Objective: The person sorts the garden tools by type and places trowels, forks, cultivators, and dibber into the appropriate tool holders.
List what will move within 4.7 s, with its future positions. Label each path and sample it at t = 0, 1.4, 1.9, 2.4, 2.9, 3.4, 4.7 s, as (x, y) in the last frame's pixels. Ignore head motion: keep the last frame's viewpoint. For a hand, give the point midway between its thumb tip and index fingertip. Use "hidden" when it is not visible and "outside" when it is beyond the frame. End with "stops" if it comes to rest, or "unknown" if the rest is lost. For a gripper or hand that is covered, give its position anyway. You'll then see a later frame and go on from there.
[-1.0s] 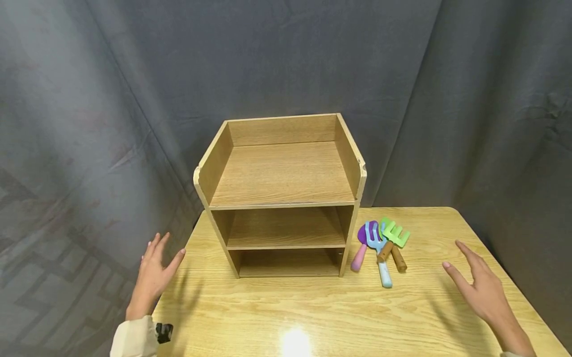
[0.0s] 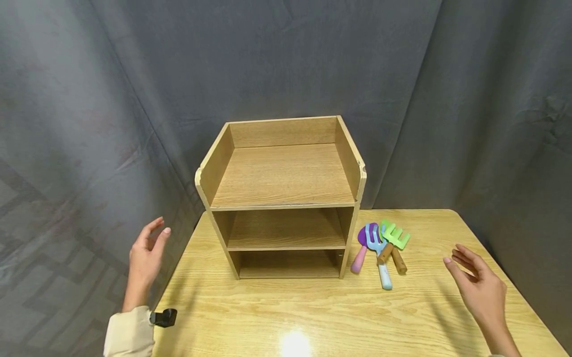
left hand: (164, 226) (164, 191) (165, 178) (170, 170) (176, 168) (184, 167) (202, 164)
right hand: (461, 254) (435, 261) (426, 261) (418, 260) (410, 260) (404, 259) (394, 259)

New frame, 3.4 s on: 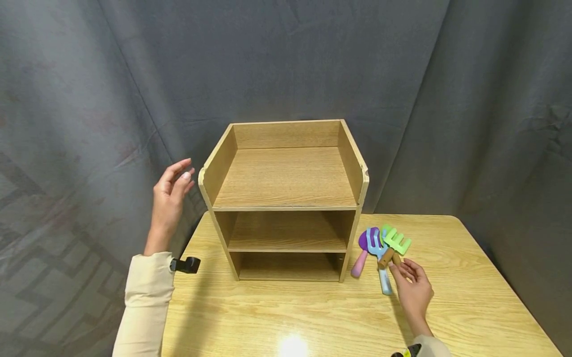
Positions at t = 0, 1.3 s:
left hand: (188, 166) (206, 164)

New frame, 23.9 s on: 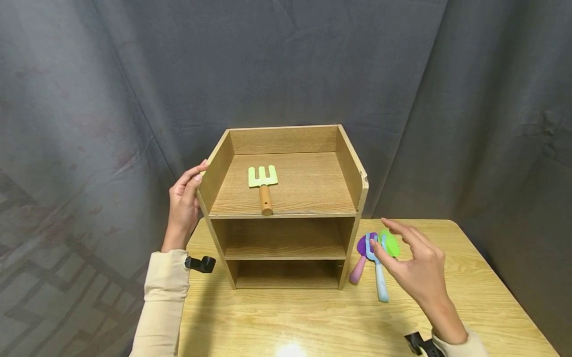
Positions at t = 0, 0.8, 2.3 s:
right hand: (385, 234) (409, 247) (417, 271)

